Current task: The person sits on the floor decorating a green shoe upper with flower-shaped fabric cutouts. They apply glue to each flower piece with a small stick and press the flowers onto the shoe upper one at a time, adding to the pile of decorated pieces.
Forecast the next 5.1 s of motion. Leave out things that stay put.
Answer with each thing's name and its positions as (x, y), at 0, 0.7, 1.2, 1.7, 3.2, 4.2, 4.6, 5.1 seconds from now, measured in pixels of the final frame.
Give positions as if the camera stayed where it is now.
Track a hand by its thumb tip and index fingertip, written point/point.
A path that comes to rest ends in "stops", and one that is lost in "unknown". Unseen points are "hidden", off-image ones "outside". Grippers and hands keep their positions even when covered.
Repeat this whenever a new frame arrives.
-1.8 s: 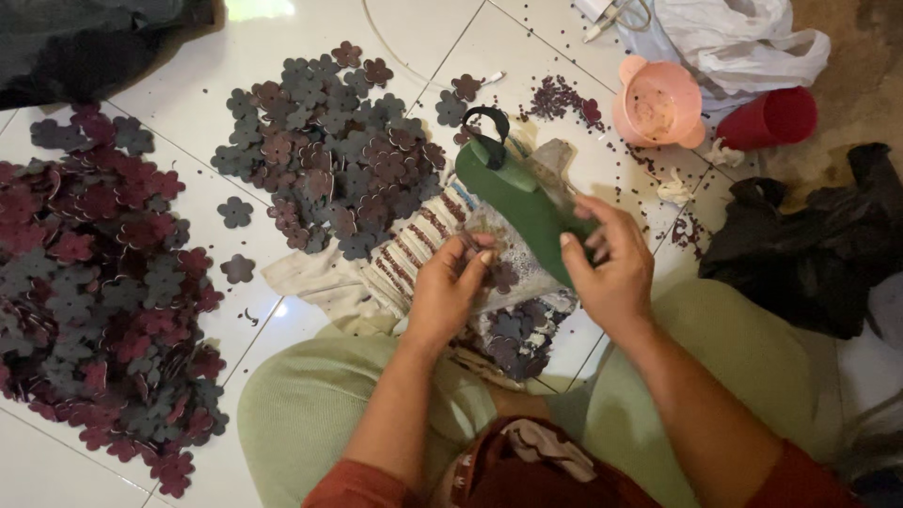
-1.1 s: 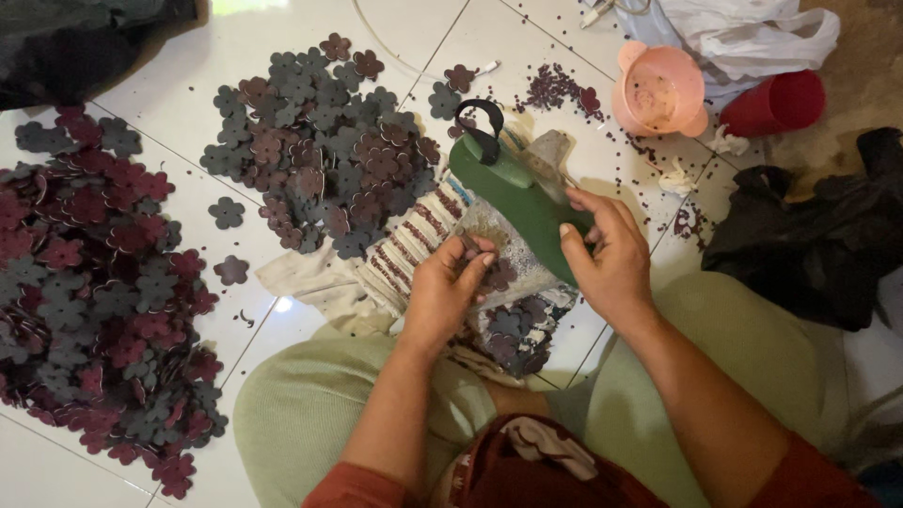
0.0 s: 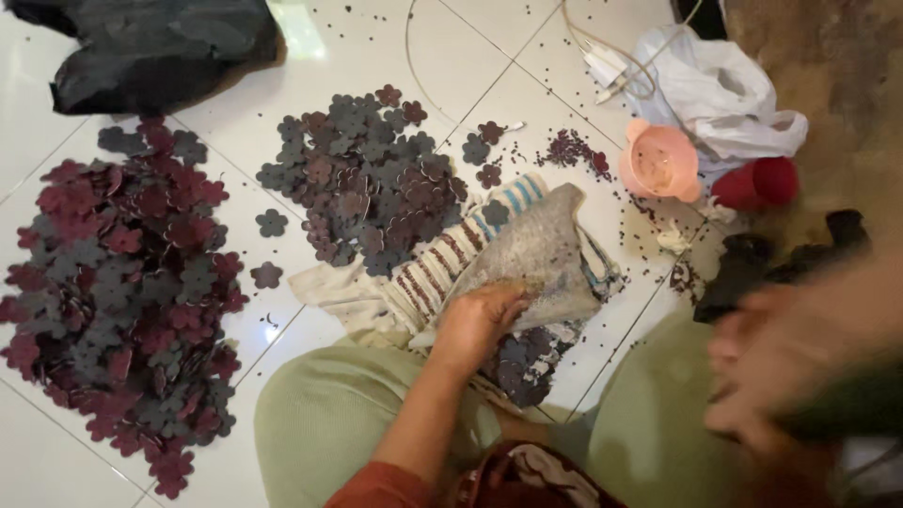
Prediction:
green shoe last with black strap: (847, 409) (834, 410) (622, 315) (609, 320) (540, 280) (509, 272) (497, 272) (494, 273)
thin metal punch stick: hidden hidden hidden hidden (388, 271) (457, 304) (449, 308) (451, 315)
left hand: (527, 307)/(528, 294) (543, 289)/(547, 277) (551, 297)/(550, 288) (546, 304)/(548, 290) (408, 273)/(400, 270) (465, 319)/(467, 310) (458, 323)/(459, 314) (457, 330)/(458, 319)
right hand: (735, 368)/(764, 310) (712, 387)/(764, 306) (629, 402)/(677, 327) (602, 404)/(652, 334) (498, 409)/(496, 389) (526, 318)/(540, 288) (514, 320)/(535, 282) (512, 321)/(535, 283)

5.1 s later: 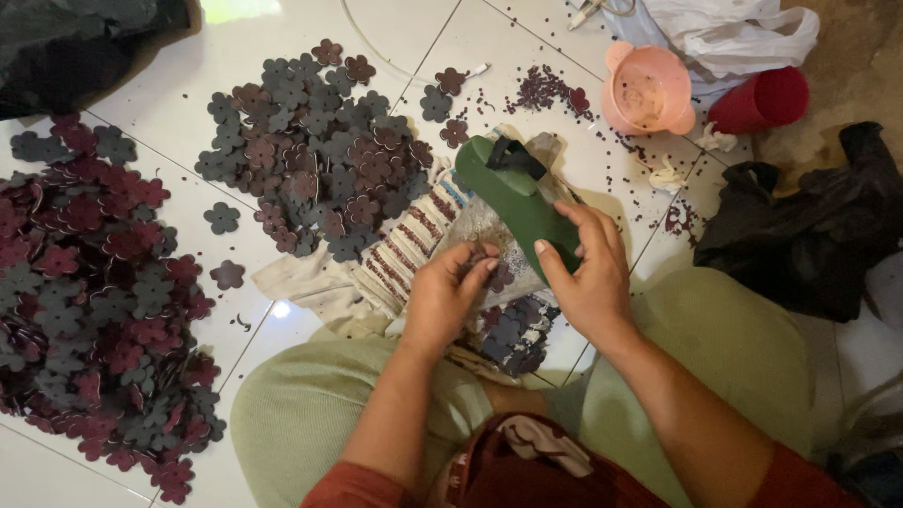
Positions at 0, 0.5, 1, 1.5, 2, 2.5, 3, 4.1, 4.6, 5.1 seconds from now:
green shoe last with black strap: (519, 206) (515, 196) (783, 310) (864, 354) (629, 237) (609, 251) (608, 295) (562, 212) (562, 212) (544, 202)
thin metal punch stick: (483, 251) (497, 253) hidden hidden hidden hidden (523, 235) (477, 233) (476, 224) (499, 241)
left hand: (491, 264)/(490, 254) (501, 266)/(493, 254) (512, 264)/(512, 252) (529, 255)/(529, 240) (543, 251)/(545, 238) (546, 252)/(543, 240) (527, 243)/(521, 236) (481, 242)/(471, 236) (478, 232)/(477, 217) (511, 249)/(509, 242)
right hand: (545, 248)/(564, 206) (533, 273)/(571, 191) (616, 333)/(655, 283) (717, 322)/(771, 234) (646, 332)/(688, 258) (609, 331)/(656, 251) (628, 363)/(645, 272) (546, 340)/(531, 319) (531, 283)/(516, 266) (574, 238)/(596, 187)

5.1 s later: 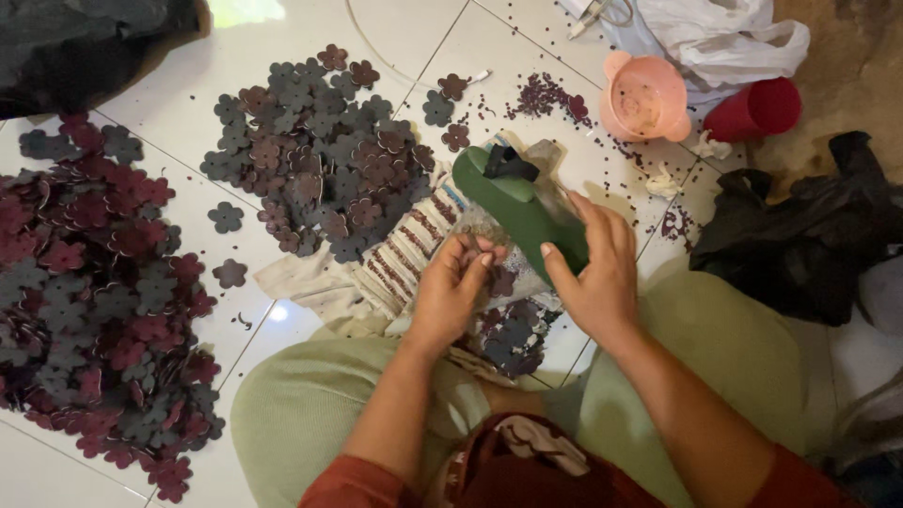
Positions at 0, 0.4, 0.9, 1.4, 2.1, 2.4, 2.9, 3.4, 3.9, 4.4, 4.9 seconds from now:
green shoe last with black strap: (521, 212) (514, 213) (510, 215) (606, 180) (615, 278) (771, 412) (660, 346) (593, 306) (578, 274) (532, 226) (546, 239)
thin metal punch stick: (477, 250) (478, 251) (497, 267) hidden hidden hidden hidden (506, 258) (468, 246) (490, 274) (365, 225)
dark flower cutout: (501, 281) (501, 281) (501, 281) (501, 281) (501, 281) (501, 281) (501, 281) (501, 281) (501, 281) (478, 287) hidden
left hand: (489, 257)/(488, 251) (486, 263)/(487, 256) (495, 280)/(495, 273) (498, 285)/(502, 268) (503, 278)/(507, 265) (508, 284)/(507, 274) (511, 284)/(516, 267) (503, 274)/(509, 258) (465, 255)/(460, 237) (488, 281)/(479, 270) (380, 231)/(384, 217)
right hand: (551, 249)/(572, 197) (546, 254)/(560, 208) (530, 268)/(561, 207) (593, 292)/(640, 225) (610, 371)/(640, 299) (644, 374)/(696, 272) (697, 369)/(738, 271) (602, 383)/(640, 295) (577, 352)/(621, 271) (538, 305)/(552, 277) (504, 365)/(503, 363)

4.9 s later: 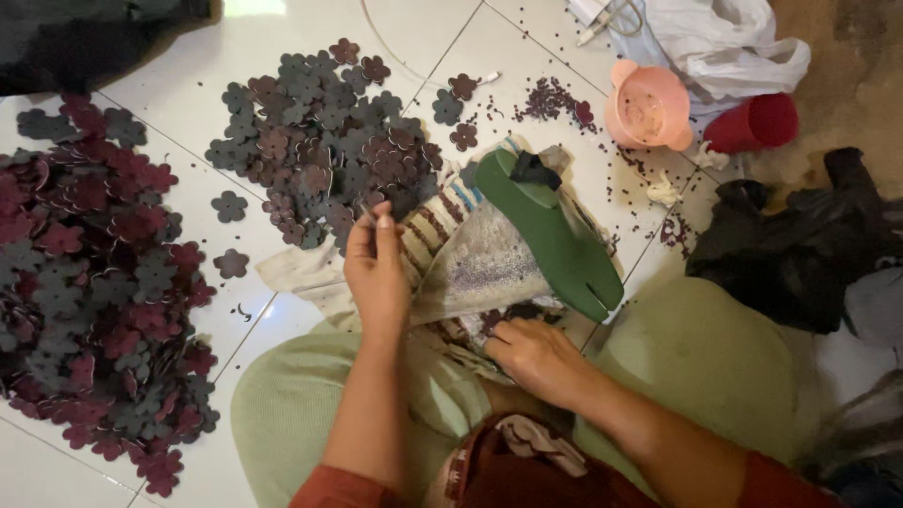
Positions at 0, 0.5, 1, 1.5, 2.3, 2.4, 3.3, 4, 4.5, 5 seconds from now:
green shoe last with black strap: (550, 233) (550, 233) (534, 223) (530, 224) (525, 225) (531, 223) (724, 281) (798, 270) (630, 277) (591, 314)
thin metal punch stick: (368, 213) (465, 250) (480, 253) (486, 255) (504, 277) (509, 281) hidden hidden hidden (477, 234)
left hand: (384, 219)/(388, 206) (462, 237)/(463, 231) (492, 263)/(489, 258) (496, 270)/(496, 261) (506, 291)/(498, 280) (509, 293)/(503, 283) (523, 285)/(521, 273) (528, 285)/(526, 276) (522, 273)/(525, 261) (469, 238)/(472, 230)
right hand: (503, 359)/(503, 356) (515, 293)/(514, 283) (563, 262)/(571, 229) (563, 263)/(571, 225) (533, 296)/(580, 213) (548, 303)/(589, 227) (655, 380)/(720, 291) (668, 375)/(731, 278) (616, 368)/(650, 300) (610, 391)/(632, 304)

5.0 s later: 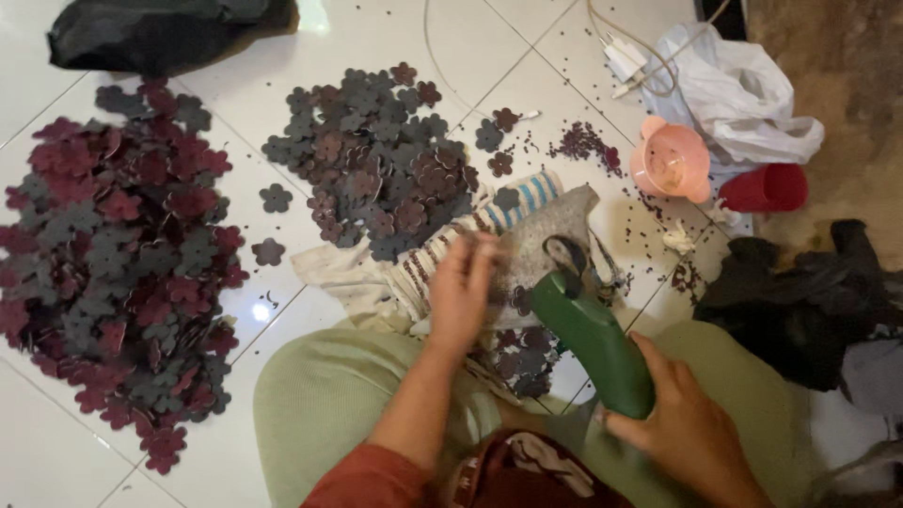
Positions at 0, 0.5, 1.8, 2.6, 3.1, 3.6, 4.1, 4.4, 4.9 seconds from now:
green shoe last with black strap: (594, 341) (547, 238) (558, 253) (558, 253) (530, 239) (528, 240) (527, 242) (523, 245) (565, 316)
thin metal punch stick: (494, 248) (514, 298) hidden (470, 283) (468, 277) (468, 280) (482, 287) (502, 297) hidden
dark flower cutout: hidden hidden (514, 346) (505, 298) (501, 303) (501, 303) (501, 303) hidden hidden
left hand: (486, 251)/(489, 244) (510, 310)/(508, 297) (466, 271)/(472, 260) (462, 272)/(465, 256) (481, 285)/(479, 276) (482, 293)/(481, 285) (492, 301)/(490, 294) (502, 306)/(503, 297) (511, 307)/(507, 299)
right hand: (606, 420)/(635, 337) (554, 299)/(594, 250) (517, 351)/(511, 337) (513, 305)/(513, 282) (549, 271)/(573, 230) (548, 276)/(567, 237) (530, 291)/(569, 236) (532, 311)/(568, 239) (565, 390)/(613, 319)

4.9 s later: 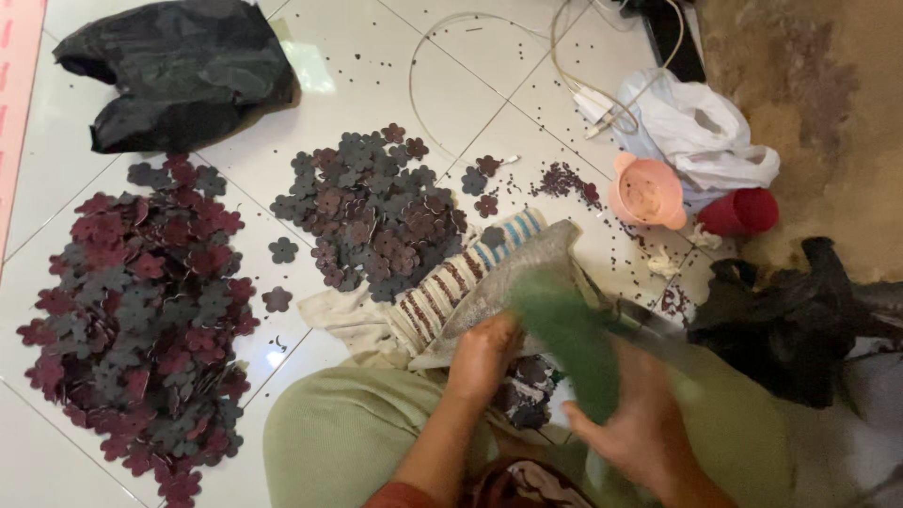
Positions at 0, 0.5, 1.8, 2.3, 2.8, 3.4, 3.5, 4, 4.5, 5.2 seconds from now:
green shoe last with black strap: (571, 339) (814, 441) (596, 358) (570, 287) (549, 277) (563, 288) (563, 288) (563, 288) (546, 273) (541, 276)
thin metal punch stick: hidden hidden (518, 299) (523, 307) (431, 292) (463, 283) (465, 281) (482, 297) (492, 311) (511, 321)
left hand: (520, 334)/(515, 327) (529, 324)/(532, 305) (525, 314)/(526, 304) (517, 322)/(512, 301) (445, 288)/(434, 283) (471, 293)/(469, 273) (475, 293)/(472, 275) (489, 304)/(489, 286) (500, 315)/(502, 312) (518, 334)/(513, 329)
right hand: (578, 413)/(617, 339) (702, 401)/(755, 295) (604, 427)/(638, 339) (571, 356)/(610, 285) (562, 329)/(573, 303) (518, 410)/(517, 389) (519, 410)/(513, 390) (514, 344)/(527, 323) (554, 313)/(580, 272) (545, 331)/(584, 275)

